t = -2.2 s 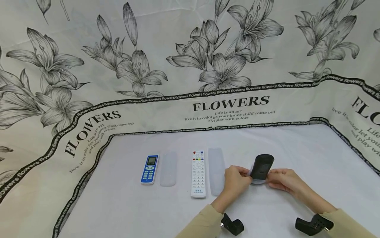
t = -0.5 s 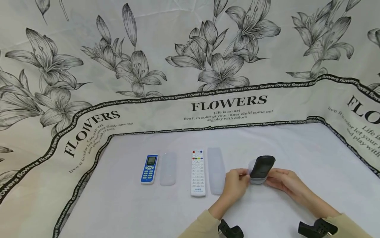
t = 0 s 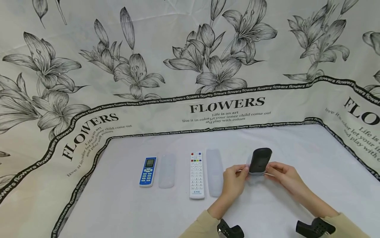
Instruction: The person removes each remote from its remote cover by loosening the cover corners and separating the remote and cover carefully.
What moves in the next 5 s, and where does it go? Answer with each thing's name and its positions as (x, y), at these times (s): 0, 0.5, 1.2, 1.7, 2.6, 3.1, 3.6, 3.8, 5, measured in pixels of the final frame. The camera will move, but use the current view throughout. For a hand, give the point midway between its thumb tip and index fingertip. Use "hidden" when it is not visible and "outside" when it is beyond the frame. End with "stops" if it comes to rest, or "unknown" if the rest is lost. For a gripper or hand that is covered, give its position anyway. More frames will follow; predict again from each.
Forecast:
black remote control: (259, 162) (264, 186) (258, 177) (257, 177) (256, 176) (256, 178) (257, 177) (258, 178) (257, 181)
translucent silicone remote cover: (256, 174) (257, 164) (255, 159) (254, 163) (254, 160) (254, 160) (254, 160) (255, 160) (253, 155)
left hand: (253, 167) (253, 164) (256, 167) (260, 172) (260, 172) (260, 174) (261, 174) (261, 175) (260, 178)
right hand: (269, 166) (266, 166) (267, 163) (266, 162) (259, 147) (260, 148) (260, 146) (260, 145) (258, 148)

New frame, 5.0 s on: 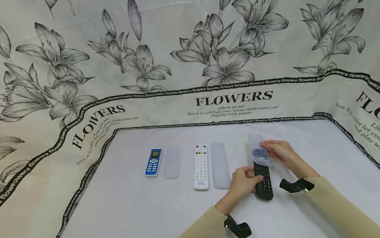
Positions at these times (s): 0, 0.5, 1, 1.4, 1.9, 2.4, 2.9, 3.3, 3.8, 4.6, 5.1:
black remote control: (262, 175) (264, 176) (260, 172) (258, 169) stops
translucent silicone remote cover: (259, 150) (261, 147) (264, 145) (263, 145) (262, 145) (259, 144) (257, 143) (258, 141) (259, 140) (261, 141) (255, 143)
left hand: (265, 172) (266, 172) (263, 171) (260, 165) (256, 163) (260, 154) (258, 156) (256, 157) (255, 158) (263, 157) (255, 158)
right hand: (263, 143) (267, 141) (270, 137) (270, 138) (270, 138) (269, 136) (267, 136) (269, 135) (271, 134) (272, 136) (268, 138)

